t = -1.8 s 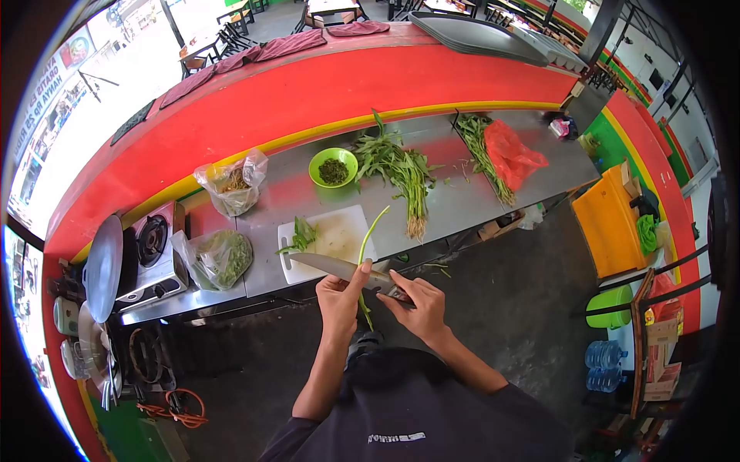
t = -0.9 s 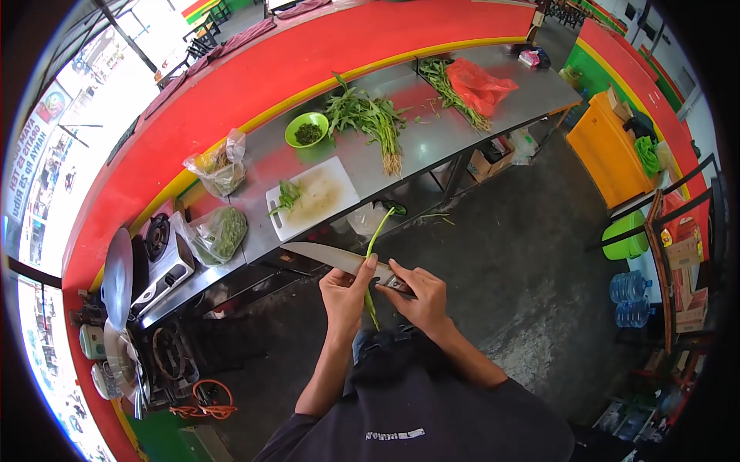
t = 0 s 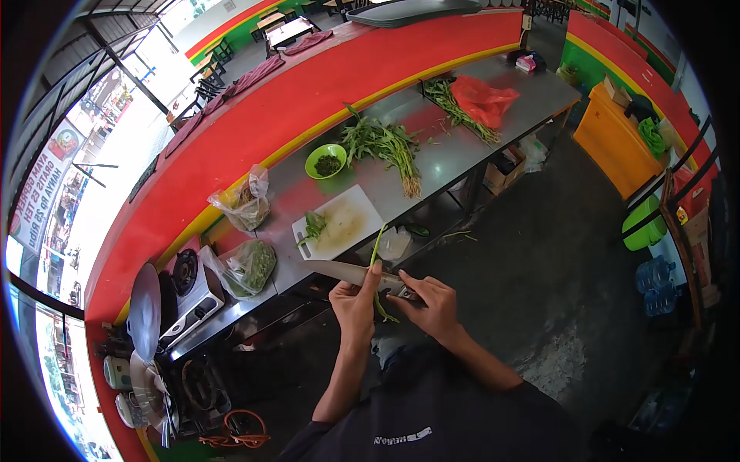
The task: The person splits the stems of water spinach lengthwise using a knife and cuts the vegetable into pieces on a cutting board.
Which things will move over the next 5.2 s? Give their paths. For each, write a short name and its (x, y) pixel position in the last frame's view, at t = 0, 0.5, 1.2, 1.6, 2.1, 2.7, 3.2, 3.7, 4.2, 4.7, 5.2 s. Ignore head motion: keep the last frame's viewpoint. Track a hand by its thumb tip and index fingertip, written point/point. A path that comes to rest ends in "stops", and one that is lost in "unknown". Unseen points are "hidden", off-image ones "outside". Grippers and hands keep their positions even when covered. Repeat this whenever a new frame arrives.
kitchen knife with dark handle: (362, 276) (381, 284) (388, 274) (396, 273) (386, 270) (396, 269) (397, 267) (418, 255) (450, 248) (426, 266) (381, 241)
long green water spinach stem: (373, 277) (397, 288) (407, 290) (415, 292) (401, 288) (412, 289) (406, 284) (429, 308) (415, 307) (274, 281) (295, 247)
left hand: (375, 268)/(376, 269) (397, 266)/(399, 269) (408, 275)/(410, 277) (415, 278)/(416, 283) (398, 262)/(401, 263) (406, 263)/(410, 263) (401, 253)/(403, 254) (430, 279)/(430, 280) (414, 281)/(415, 277) (256, 255)/(255, 253) (323, 231)/(320, 227)
right hand: (392, 299)/(402, 271) (411, 307)/(423, 279) (418, 301)/(432, 275) (422, 300)/(438, 273) (419, 298)/(434, 271) (427, 296)/(441, 269) (426, 296)/(440, 268) (441, 289)/(459, 263) (458, 282)/(469, 264) (431, 287)/(432, 282) (381, 257)/(381, 259)

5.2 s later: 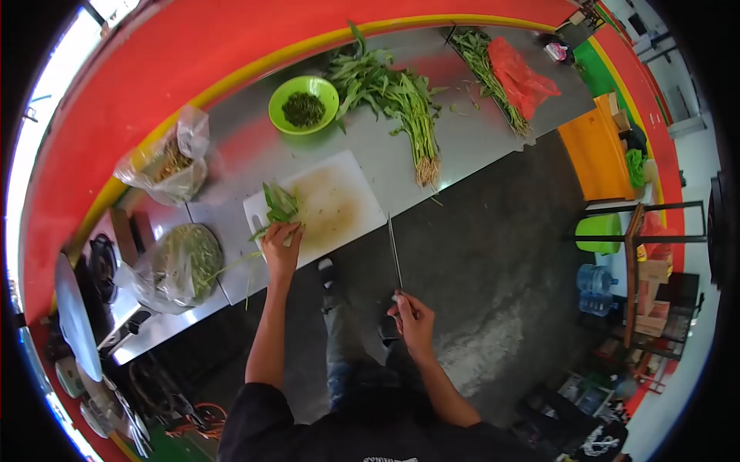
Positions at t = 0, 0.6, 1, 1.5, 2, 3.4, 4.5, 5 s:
kitchen knife with dark handle: (398, 268) (351, 245) (345, 240) (361, 258) (336, 234) (349, 229) (339, 228) (339, 227)
long green water spinach stem: (257, 254) (256, 244) (259, 245) (265, 247) (260, 249) (260, 245) stops
left hand: (298, 228)/(294, 222) (307, 235)/(305, 230) (312, 238)/(312, 232) (318, 235)/(319, 230) (317, 232)/(315, 228) (316, 231)/(318, 226) (319, 227)/(326, 217) (320, 225)/(327, 217)
right hand: (401, 298)/(395, 292) (351, 273)/(352, 271) (352, 270)/(353, 260) (368, 284)/(369, 274) (350, 256)/(350, 250) (359, 256)/(360, 249) (352, 256)/(353, 250) (351, 255)/(352, 246)

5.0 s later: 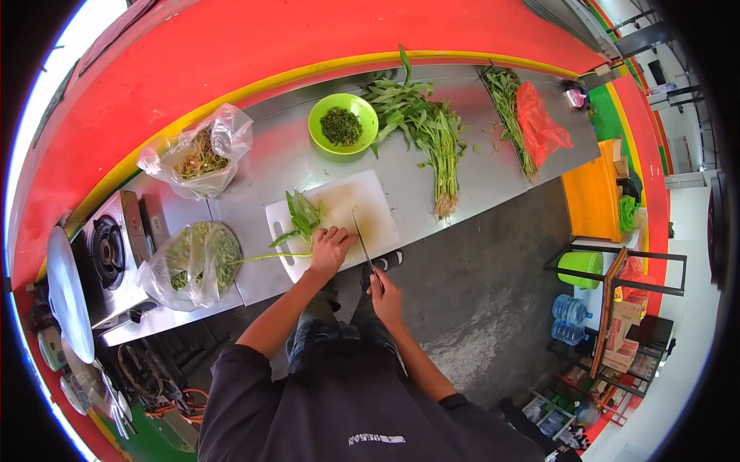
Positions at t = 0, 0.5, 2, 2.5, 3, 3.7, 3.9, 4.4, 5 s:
kitchen knife with dark handle: (364, 249) (362, 240) (361, 235) (359, 226) (361, 239) stops
right hand: (373, 277)/(373, 268) (370, 265)/(371, 257) (369, 262)/(370, 254) (363, 246)/(363, 238) (364, 259)/(366, 251) (368, 263)/(368, 257) (367, 268)/(368, 261) (360, 251)/(363, 244) (362, 255)/(364, 246)

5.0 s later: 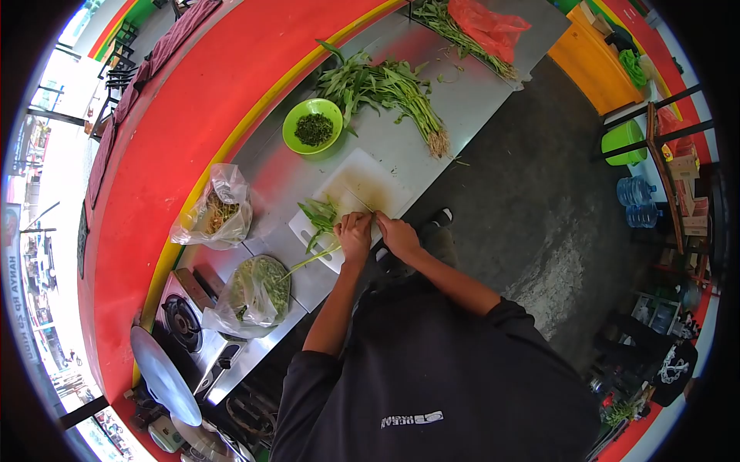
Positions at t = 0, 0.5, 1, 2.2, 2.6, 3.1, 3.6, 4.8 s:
kitchen knife with dark handle: (370, 209) (372, 213) (369, 210) (364, 202) (365, 203) (371, 207) (371, 205) (386, 203)
right hand: (378, 222)/(378, 213) (383, 227)/(383, 220) (378, 222)/(378, 214) (377, 219)/(377, 210) (377, 222)/(378, 212) (381, 223)/(381, 216) (380, 218)/(380, 208) (398, 220)/(395, 209)

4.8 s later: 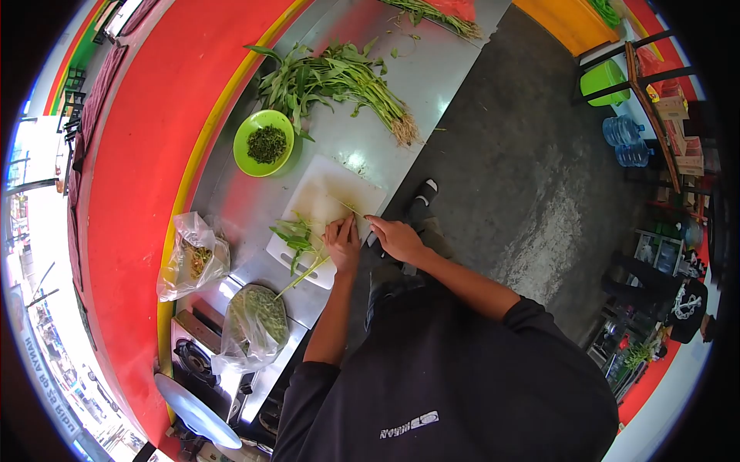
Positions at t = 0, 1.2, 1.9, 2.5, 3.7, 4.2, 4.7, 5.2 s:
right hand: (374, 229)/(369, 217) (364, 227)/(359, 212) (363, 228)/(359, 214) (364, 228)/(359, 213) (362, 227)/(359, 214) stops

